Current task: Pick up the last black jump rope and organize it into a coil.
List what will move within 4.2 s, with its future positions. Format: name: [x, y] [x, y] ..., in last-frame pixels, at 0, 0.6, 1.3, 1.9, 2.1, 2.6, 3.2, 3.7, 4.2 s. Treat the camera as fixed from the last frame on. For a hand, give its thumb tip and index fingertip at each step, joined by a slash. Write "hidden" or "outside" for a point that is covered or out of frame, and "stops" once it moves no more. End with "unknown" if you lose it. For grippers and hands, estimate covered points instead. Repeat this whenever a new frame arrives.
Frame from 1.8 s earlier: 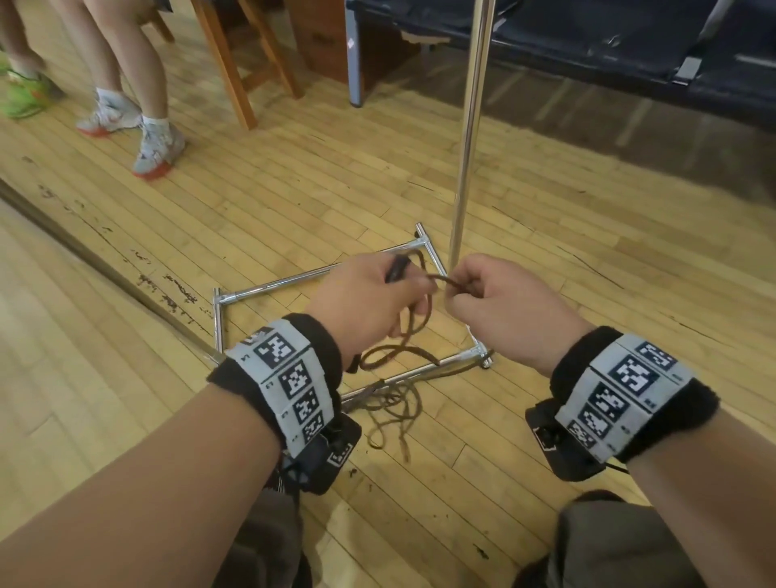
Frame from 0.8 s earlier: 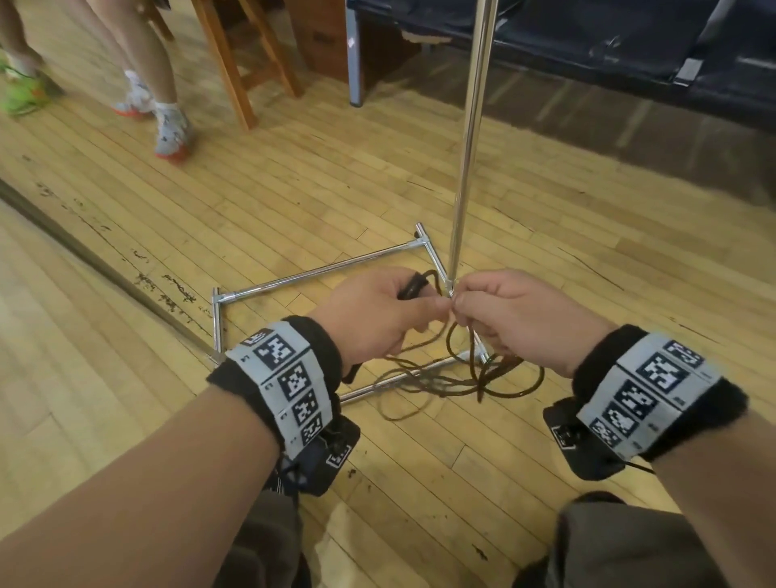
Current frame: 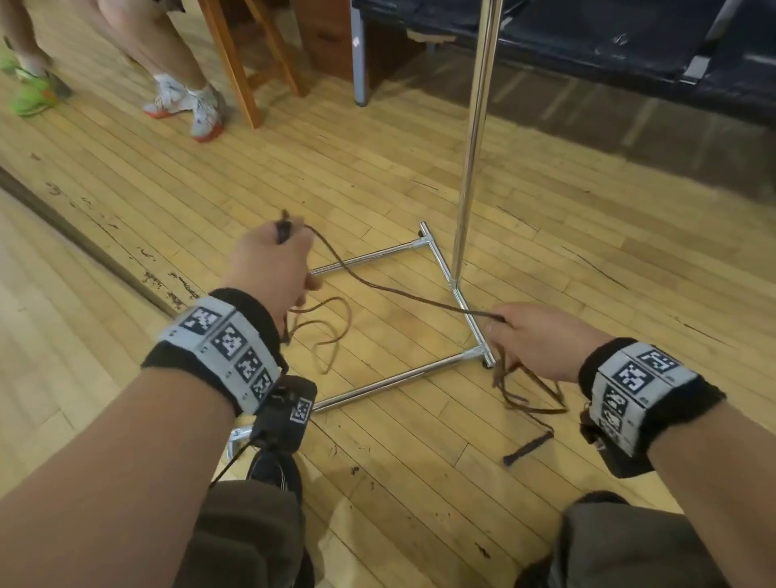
black jump rope: [400, 292] [420, 328] [373, 266] [422, 344] [431, 316] [350, 288] [412, 350] [360, 318] [413, 333]
left hand: [307, 226]/[309, 220] [413, 265]/[423, 243] [281, 204]/[287, 214] [454, 285]/[435, 314] [397, 235]/[385, 259] [222, 188]/[221, 199] [443, 293]/[445, 303] [281, 202]/[291, 223] [435, 287]/[449, 268]
right hand: [482, 320]/[487, 344] [443, 286]/[438, 310] [488, 345]/[506, 369] [445, 294]/[441, 311] [457, 304]/[460, 326] [512, 351]/[529, 376] [449, 307]/[449, 333] [497, 337]/[506, 362] [445, 322]/[456, 348]

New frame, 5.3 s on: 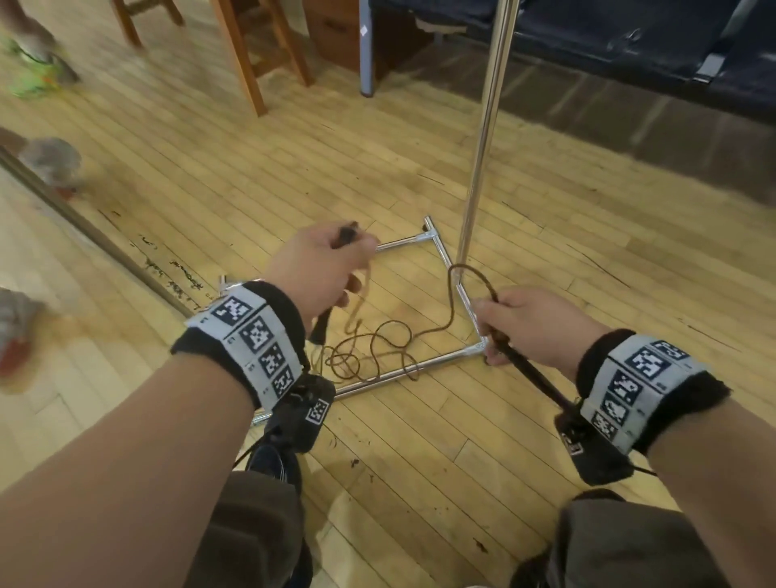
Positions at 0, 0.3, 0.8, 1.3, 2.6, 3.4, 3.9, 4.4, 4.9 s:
black jump rope: [412, 333] [411, 309] [425, 318] [411, 319] [428, 286] [419, 333] [413, 301] [418, 344] [403, 276]
left hand: [370, 240]/[375, 243] [424, 311]/[429, 294] [431, 303]/[453, 303] [422, 322]/[434, 317] [409, 260]/[427, 262] [415, 361]/[408, 351] [416, 340]/[405, 327] [399, 358]/[399, 342] [387, 255]/[387, 262]
right hand: [474, 296]/[477, 327] [470, 245]/[461, 287] [482, 221]/[457, 243] [445, 270]/[463, 280] [448, 275]/[450, 299] [436, 324]/[421, 313] [451, 298]/[444, 307] [450, 337]/[452, 350] [446, 318]/[453, 354]

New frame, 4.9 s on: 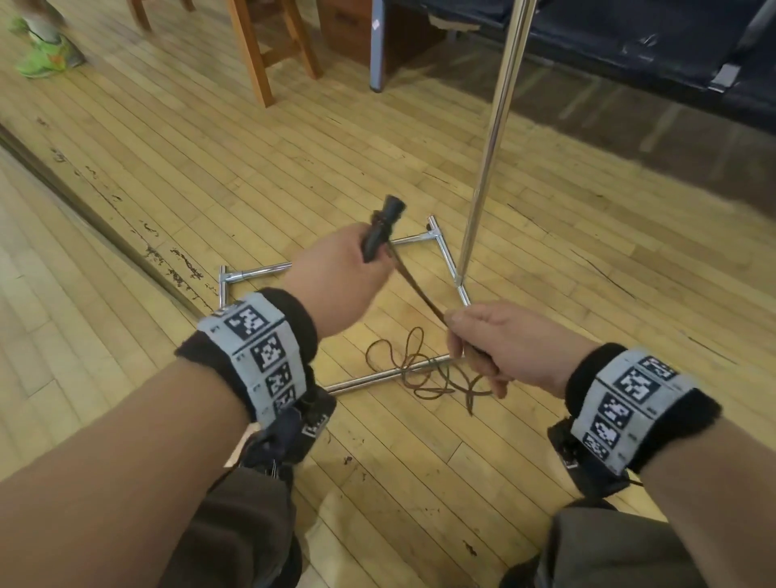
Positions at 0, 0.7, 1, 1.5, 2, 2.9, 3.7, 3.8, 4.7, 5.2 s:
black jump rope: [406, 276] [453, 308] [423, 331] [471, 341] [426, 369] [443, 296] [433, 366] [428, 350] [425, 292] [427, 296]
left hand: [390, 255]/[390, 262] [455, 323]/[457, 316] [393, 340]/[408, 330] [464, 366]/[456, 366] [405, 363]/[401, 373] [412, 322]/[415, 292] [426, 367]/[406, 366] [425, 352]/[404, 359] [443, 300]/[423, 294] [426, 322]/[419, 323]
right hand: [447, 321]/[453, 358] [468, 299]/[469, 332] [426, 376]/[440, 394] [459, 303]/[465, 329] [414, 376]/[442, 396] [422, 286]/[437, 345] [431, 367]/[429, 364] [436, 346]/[431, 347] [443, 284]/[435, 317] [423, 309]/[425, 341]

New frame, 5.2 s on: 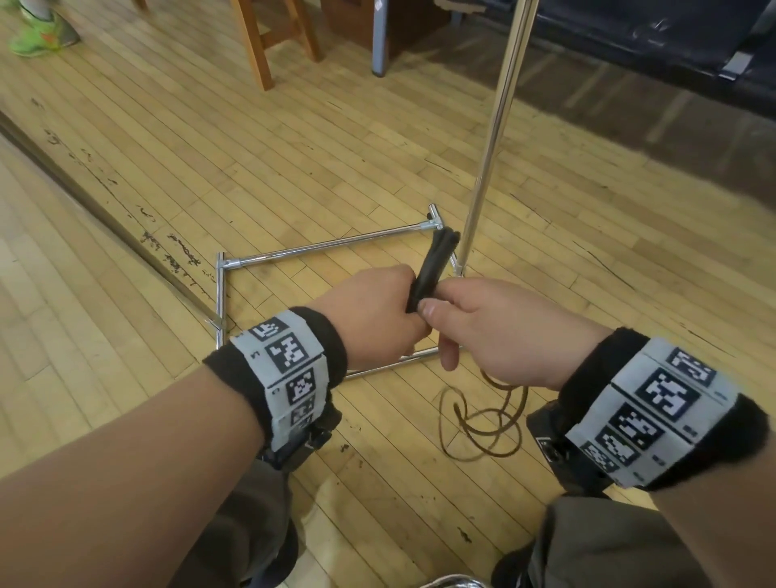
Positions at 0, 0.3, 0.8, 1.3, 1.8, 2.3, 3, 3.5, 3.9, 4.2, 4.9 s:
black jump rope: [427, 281] [408, 271] [436, 385] [397, 274] [415, 273] [440, 385] [435, 256] [461, 394] [416, 271] [415, 285] [423, 270]
left hand: [425, 309]/[417, 309] [410, 305]/[413, 291] [424, 408]/[412, 406] [406, 308]/[398, 298] [434, 301]/[419, 311] [415, 398]/[411, 382] [481, 248]/[457, 278] [446, 406]/[423, 402] [439, 289]/[428, 289] [447, 297]/[450, 281] [437, 219]/[446, 250]
right hand: [422, 295]/[424, 327] [444, 296]/[452, 327] [447, 354]/[454, 358] [425, 317]/[439, 347] [424, 314]/[443, 340] [442, 347]/[456, 354] [461, 312]/[465, 337] [462, 346]/[481, 354] [450, 296]/[459, 315] [455, 299]/[475, 323] [467, 298]/[480, 318]

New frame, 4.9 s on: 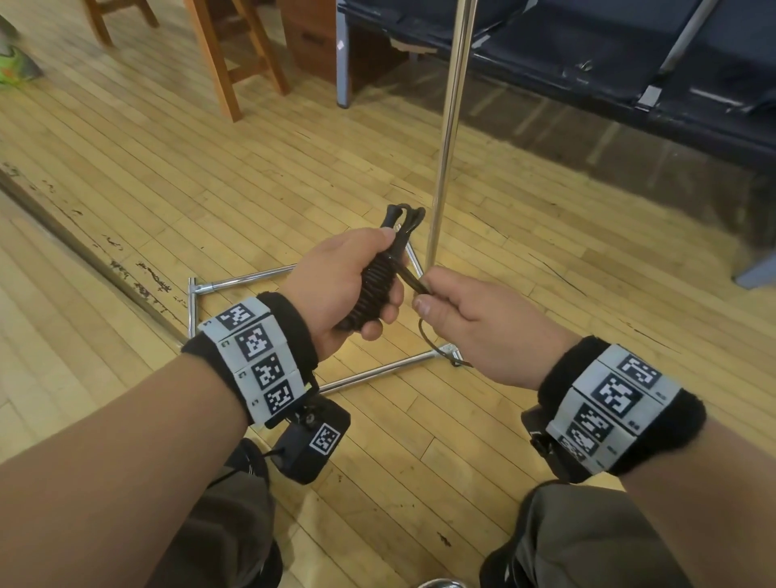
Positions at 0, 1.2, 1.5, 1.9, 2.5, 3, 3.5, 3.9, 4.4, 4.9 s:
black jump rope: [380, 279] [375, 310] [415, 376] [368, 293] [434, 345] [408, 365] [406, 321] [402, 329] [372, 296] [413, 365]
left hand: [389, 234]/[400, 261] [414, 305]/[402, 311] [416, 403]/[394, 393] [375, 308]/[372, 308] [441, 371]/[431, 368] [412, 391]/[386, 367] [417, 345]/[384, 318] [414, 347]/[394, 342] [407, 314]/[397, 310] [416, 387]/[396, 384]
right hand: [417, 300]/[430, 317] [404, 338]/[409, 357] [400, 328]/[410, 335] [380, 311]/[388, 317] [422, 363]/[419, 366] [404, 312]/[415, 323] [434, 274]/[449, 283] [406, 316]/[420, 330] [426, 315]/[432, 339] [413, 330]/[409, 334]

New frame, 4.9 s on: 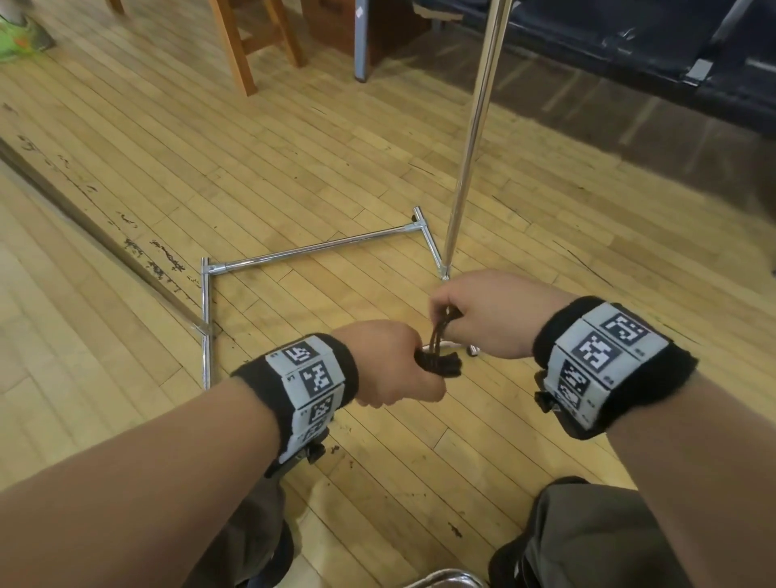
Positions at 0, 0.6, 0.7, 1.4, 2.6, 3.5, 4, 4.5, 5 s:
black jump rope: [435, 360] [408, 294] [411, 296] [402, 324] [392, 352] [434, 349] [434, 328] [422, 332] [434, 318]
left hand: [438, 384]/[416, 379] [421, 308]/[409, 304] [422, 309]/[410, 307] [434, 310]/[434, 303] [436, 327]/[438, 323] [478, 321]/[483, 321] [476, 264]/[480, 288] [461, 268]/[465, 290] [470, 256]/[478, 282]
right hand: [437, 323]/[432, 328] [444, 289]/[427, 275] [444, 301]/[430, 293] [450, 300]/[443, 297] [449, 291]/[435, 283] [481, 297]/[471, 293] [478, 276]/[479, 255] [469, 278]/[463, 269] [476, 261]/[470, 244]

